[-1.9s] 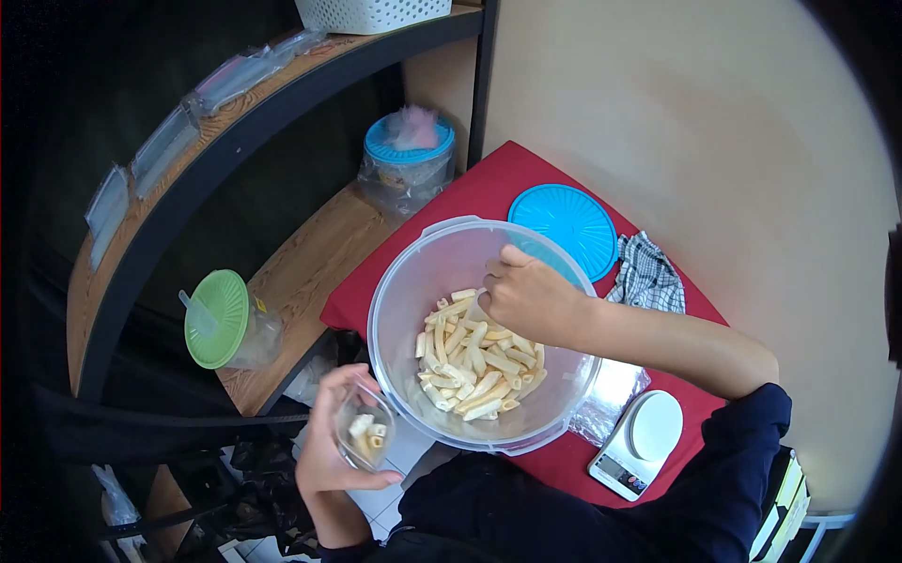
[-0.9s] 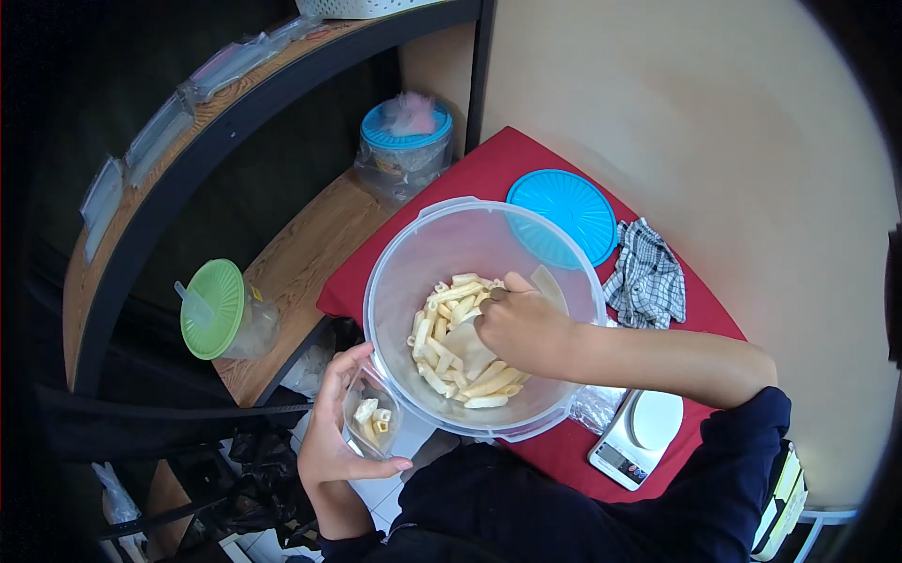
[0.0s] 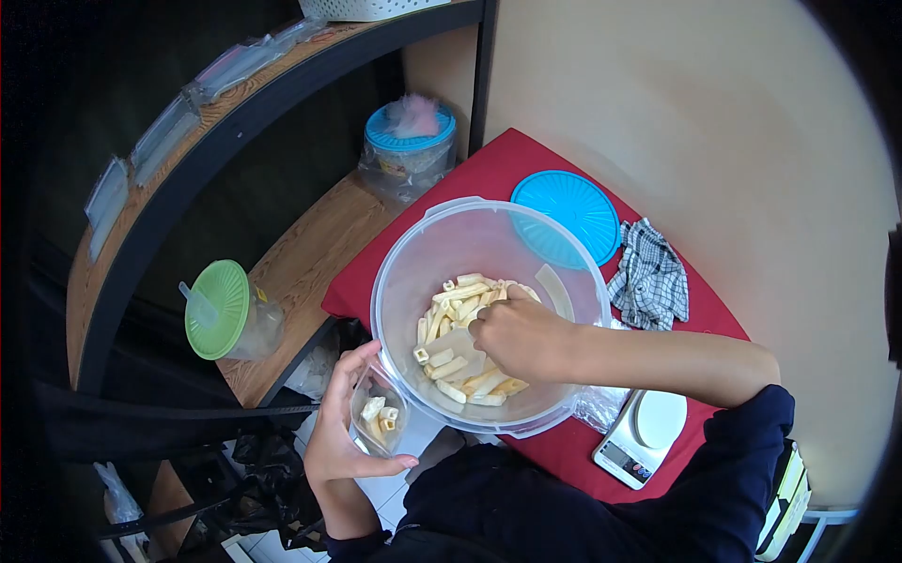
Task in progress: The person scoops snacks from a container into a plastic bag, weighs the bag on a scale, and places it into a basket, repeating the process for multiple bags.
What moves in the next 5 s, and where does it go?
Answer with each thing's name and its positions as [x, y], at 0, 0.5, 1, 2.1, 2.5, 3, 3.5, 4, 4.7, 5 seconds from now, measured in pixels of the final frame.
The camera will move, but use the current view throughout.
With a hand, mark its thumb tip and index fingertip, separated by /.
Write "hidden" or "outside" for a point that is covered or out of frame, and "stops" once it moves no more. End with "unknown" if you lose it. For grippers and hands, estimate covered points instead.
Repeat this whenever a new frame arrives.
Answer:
translucent plastic scoop: [457, 352] [476, 303] [451, 260] [478, 320] [474, 324] [460, 336] [490, 265] [410, 329] [497, 275] [485, 303]
clear zip bag of snacks: [378, 411] [356, 403] [400, 334] [369, 395] [368, 395] [370, 395] [380, 354] [398, 347] [343, 369] [362, 388]
left hand: [416, 464]/[374, 342] [406, 457]/[351, 332] [460, 359]/[368, 239] [419, 446]/[360, 323] [418, 446]/[360, 325] [420, 446]/[359, 325] [440, 392]/[361, 279] [456, 368]/[360, 248] [416, 428]/[322, 285] [411, 437]/[346, 319]
right hand: [496, 350]/[498, 346] [527, 299]/[524, 295] [531, 269]/[559, 259] [499, 311]/[505, 304] [499, 313]/[507, 305] [485, 317]/[491, 313] [551, 239]/[545, 236] [499, 307]/[500, 291] [536, 267]/[532, 263] [516, 288]/[517, 280]

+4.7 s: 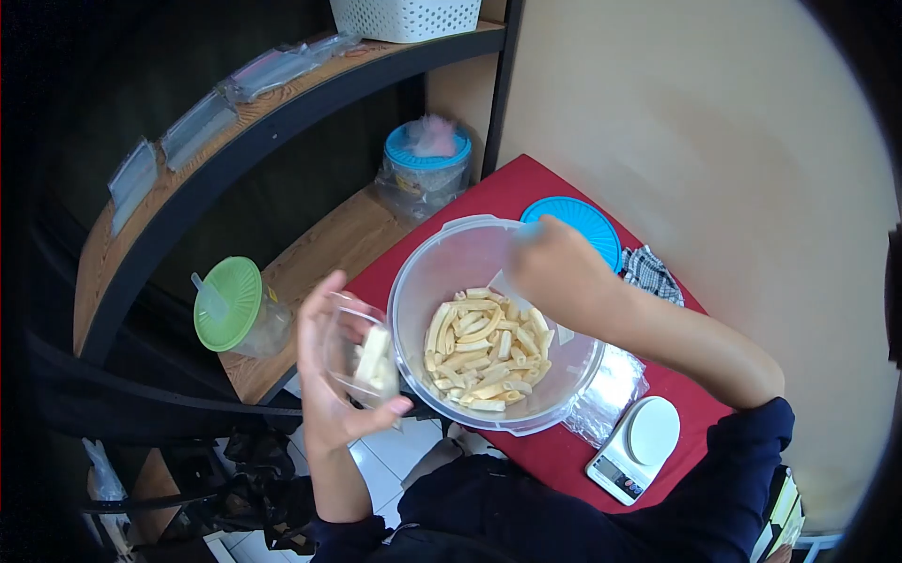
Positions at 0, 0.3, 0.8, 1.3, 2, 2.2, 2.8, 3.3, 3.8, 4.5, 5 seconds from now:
translucent plastic scoop: [505, 289] [491, 316] [481, 334] [471, 339] [482, 283] [461, 288] [505, 239] [511, 331] stops
clear zip bag of snacks: [364, 355] [375, 380] [378, 380] [376, 382] [376, 358] [391, 347] [372, 344] [533, 464] [701, 461] [693, 459] [671, 428]
left hand: [426, 414]/[351, 278] [418, 428]/[365, 315] [415, 430]/[367, 312] [410, 431]/[366, 312] [430, 392]/[356, 286] [445, 378]/[372, 265] [435, 373]/[341, 260] [592, 505]/[501, 345] [694, 490]/[714, 414] [699, 447]/[704, 415] [683, 393]/[682, 367]
right hand: [541, 281]/[538, 277] [521, 302]/[522, 295] [510, 324]/[514, 315] [500, 322]/[509, 319] [532, 268]/[529, 264] [526, 258]/[521, 251] [578, 228]/[576, 218] [612, 440]/[603, 398] [724, 454]/[731, 450] [709, 452]/[713, 435] [700, 405]/[706, 395]

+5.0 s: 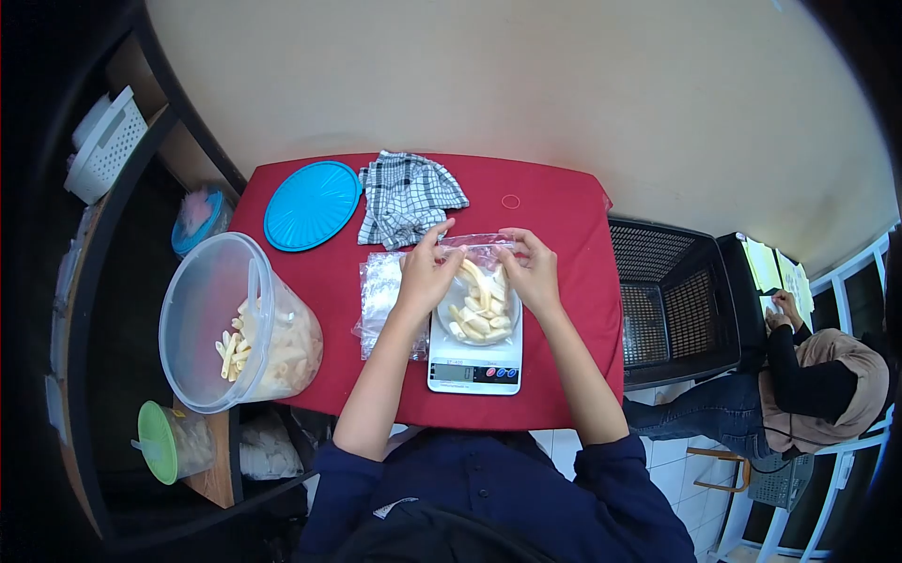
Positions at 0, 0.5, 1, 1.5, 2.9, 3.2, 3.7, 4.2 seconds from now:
clear zip bag of snacks: [478, 293] [475, 285] [475, 285] [475, 285] [617, 338] hidden hidden hidden
clear zip bag: hidden hidden hidden hidden hidden hidden [387, 297] [356, 301]
left hand: [464, 251]/[452, 226] [345, 265]/[278, 224] [324, 296]/[263, 250] [344, 291]/[290, 244] [415, 360]/[360, 326] [307, 467]/[254, 467] [250, 480]/[235, 472] [355, 347]/[346, 337]
right hand: [499, 247]/[502, 232] [602, 255]/[616, 223] [608, 257]/[618, 228] [524, 243]/[539, 229] [626, 352]/[632, 351] [667, 205]/[665, 197] [399, 342]/[396, 329] [367, 351]/[368, 339]

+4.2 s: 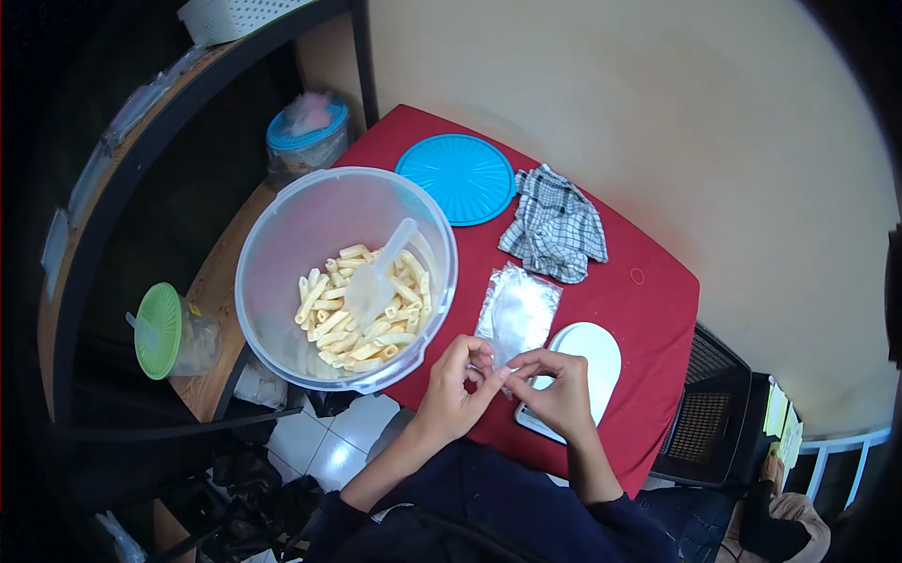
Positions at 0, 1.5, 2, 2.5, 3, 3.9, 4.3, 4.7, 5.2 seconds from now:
translucent plastic scoop: [372, 286] [372, 286] [365, 290] [347, 281] [346, 281] [342, 299] [348, 310] [354, 319] [347, 325]
clear zip bag: [516, 324] [494, 413] [309, 434] [271, 401] [265, 398] stops
left hand: [498, 369]/[491, 354] [516, 429]/[482, 374] [350, 439]/[282, 402] [316, 430]/[256, 352] [314, 432]/[253, 351] [311, 435]/[247, 358] [315, 434]/[247, 354] stops
right hand: [504, 376]/[510, 365] [495, 439]/[491, 429] [404, 253]/[385, 250] [370, 260]/[363, 256] [374, 272]/[368, 265] [384, 288]/[367, 281] [395, 310]/[372, 299] [396, 310]/[379, 297] [401, 318]/[369, 302]

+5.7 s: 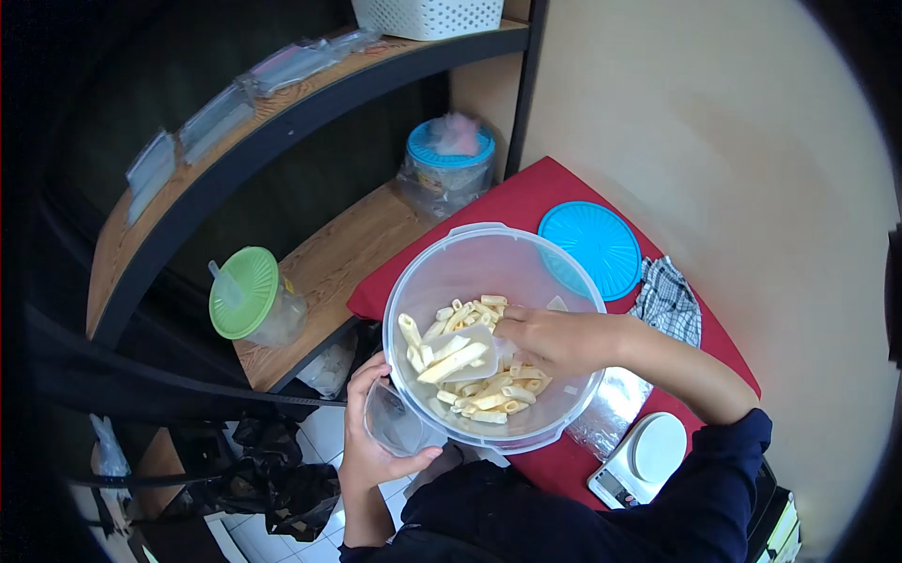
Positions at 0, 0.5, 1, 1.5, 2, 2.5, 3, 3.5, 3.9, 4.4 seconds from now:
translucent plastic scoop: [464, 353] [511, 329] [549, 349] [526, 361] [556, 356] [558, 327] [537, 278] [537, 259] [571, 234] [581, 280]
clear zip bag: [399, 419] [387, 424] [475, 419] [488, 393] [484, 374] [485, 360] [475, 344] [460, 321] [467, 305] [475, 308]
left hand: [443, 451]/[384, 366] [436, 437]/[365, 381] [526, 426]/[463, 361] [551, 408]/[458, 322] [550, 393]/[455, 304] [543, 381]/[448, 274] [528, 383]/[453, 270] [512, 375]/[467, 263] [517, 366]/[468, 246] [510, 361]/[486, 252]
right hand: [528, 360]/[497, 337] [585, 329]/[555, 302] [628, 321]/[585, 298] [598, 303]/[541, 299] [649, 288]/[581, 282] [649, 285]/[584, 259] [620, 237]/[563, 217] [602, 242]/[568, 220] [638, 221]/[608, 195] [642, 265]/[614, 243]

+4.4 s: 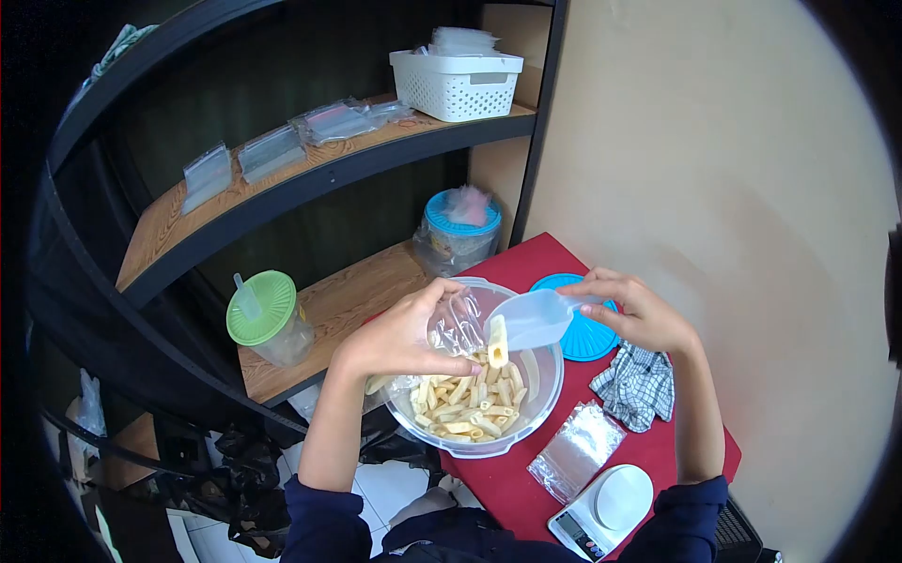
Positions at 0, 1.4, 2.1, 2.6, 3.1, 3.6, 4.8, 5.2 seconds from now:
translucent plastic scoop: [534, 318] [479, 336] [444, 387] [432, 377] [433, 358] [467, 297] [512, 244] [515, 247]
clear zip bag: [450, 329] [334, 360] [368, 412] [371, 412] [366, 408] [398, 328] [437, 272] [427, 279]
left hand: [470, 371]/[464, 291] [351, 400]/[349, 303] [389, 455]/[378, 373] [395, 454]/[380, 371] [393, 450]/[378, 369] [425, 367]/[401, 281] [470, 311]/[435, 219] [452, 314]/[419, 221]
right hand: [584, 307]/[563, 291] [523, 323]/[501, 310] [477, 395]/[467, 384] [477, 384]/[463, 367] [480, 371]/[467, 350] [528, 305]/[515, 281] [575, 254]/[568, 233] [578, 252]/[566, 231]

